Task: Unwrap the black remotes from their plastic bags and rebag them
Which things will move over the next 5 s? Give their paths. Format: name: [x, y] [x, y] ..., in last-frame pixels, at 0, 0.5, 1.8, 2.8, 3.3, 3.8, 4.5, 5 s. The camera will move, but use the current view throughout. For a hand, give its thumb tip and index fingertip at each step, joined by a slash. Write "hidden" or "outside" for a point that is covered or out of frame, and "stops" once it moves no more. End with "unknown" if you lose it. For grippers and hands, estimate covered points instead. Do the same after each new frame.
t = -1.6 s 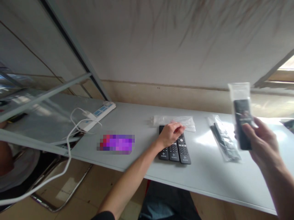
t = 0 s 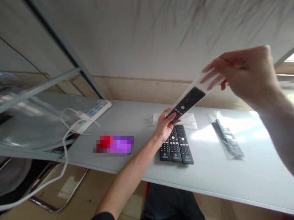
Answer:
black remote control: [185, 105] [164, 104] [162, 112] [161, 112] [158, 112] [151, 112] [170, 114] [190, 126]
clear plastic bag: [195, 93] hidden [184, 116] [182, 117] [177, 118] stops
left hand: [177, 114]/[174, 110] [171, 111]/[167, 110] [169, 112]/[165, 110] [167, 112]/[163, 112] [163, 111]/[159, 111] [157, 111]/[154, 110] [171, 106]/[175, 114] [197, 132]/[184, 139]

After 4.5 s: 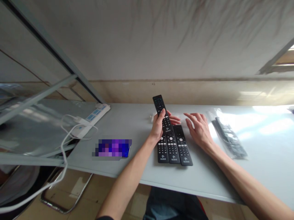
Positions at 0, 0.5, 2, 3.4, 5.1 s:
black remote control: [163, 116] [186, 127] [195, 148] stops
black remote control: [231, 137] [231, 137] [231, 137] [189, 121] [168, 106]
clear plastic bag: [228, 134] [228, 134] [228, 134] [183, 121] [234, 55]
left hand: [165, 108]/[171, 115] [193, 133]/[181, 140] [179, 134]/[175, 139] [180, 122]/[176, 119] [165, 111]/[166, 110]
right hand: [187, 120]/[183, 115] [188, 118]/[187, 127] [210, 124]/[221, 126] [192, 128]/[196, 115] [245, 86]/[252, 82]

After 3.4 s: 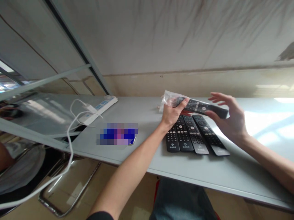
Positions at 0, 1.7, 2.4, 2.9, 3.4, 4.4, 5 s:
black remote control: [201, 108] [177, 92] [170, 95] [167, 97] [162, 98] [164, 98] [216, 110]
clear plastic bag: [195, 106] [250, 32] [212, 89] [199, 99] [192, 105] [190, 107] [185, 104]
left hand: [193, 98]/[188, 101] [175, 94]/[176, 93] [171, 88]/[178, 95] [169, 89]/[172, 98] [162, 93]/[164, 96] [165, 93]/[167, 96] [203, 112]/[192, 126]
right hand: [206, 110]/[210, 96] [267, 64]/[276, 55] [225, 103]/[239, 98] [213, 100]/[223, 94] [210, 101]/[212, 97] [201, 110]/[206, 104] [210, 97]/[205, 106]

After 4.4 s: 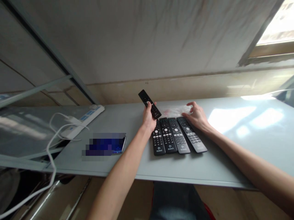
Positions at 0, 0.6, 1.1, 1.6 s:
black remote control: [150, 105] [194, 111] [198, 123] [202, 135]
clear plastic bag: [174, 111] [165, 110] stops
left hand: [149, 100]/[151, 102] [182, 115]/[175, 129] [179, 121]/[174, 130] [181, 128]/[173, 132]
right hand: [183, 112]/[187, 107] [187, 102]/[185, 110] unknown

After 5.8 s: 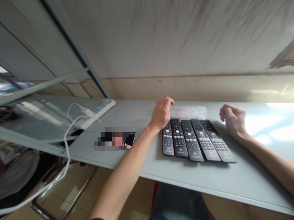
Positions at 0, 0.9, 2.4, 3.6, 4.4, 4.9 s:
left hand: [169, 105]/[174, 107] [169, 107]/[173, 108] [163, 111]/[173, 110] [164, 117]/[169, 118] [165, 116]/[171, 120] [166, 116]/[172, 119]
right hand: [223, 111]/[223, 116] [214, 107]/[213, 109] [225, 121]/[220, 119] [222, 117]/[217, 106] [217, 108]/[216, 109] [216, 106]/[213, 108]

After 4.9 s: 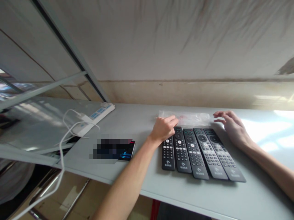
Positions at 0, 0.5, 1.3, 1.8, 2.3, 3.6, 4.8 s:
clear plastic bag: [186, 119] [186, 119] [184, 118] [183, 117] hidden [203, 119] [190, 122]
left hand: [168, 124]/[174, 128] [168, 122]/[172, 127] [166, 116]/[175, 111] [168, 116]/[174, 115] [184, 119]/[183, 113] [173, 121]/[190, 116] [175, 121]/[190, 110]
right hand: [222, 115]/[218, 117] [204, 126]/[194, 120] [205, 126]/[196, 120] [207, 126]/[196, 122] unknown

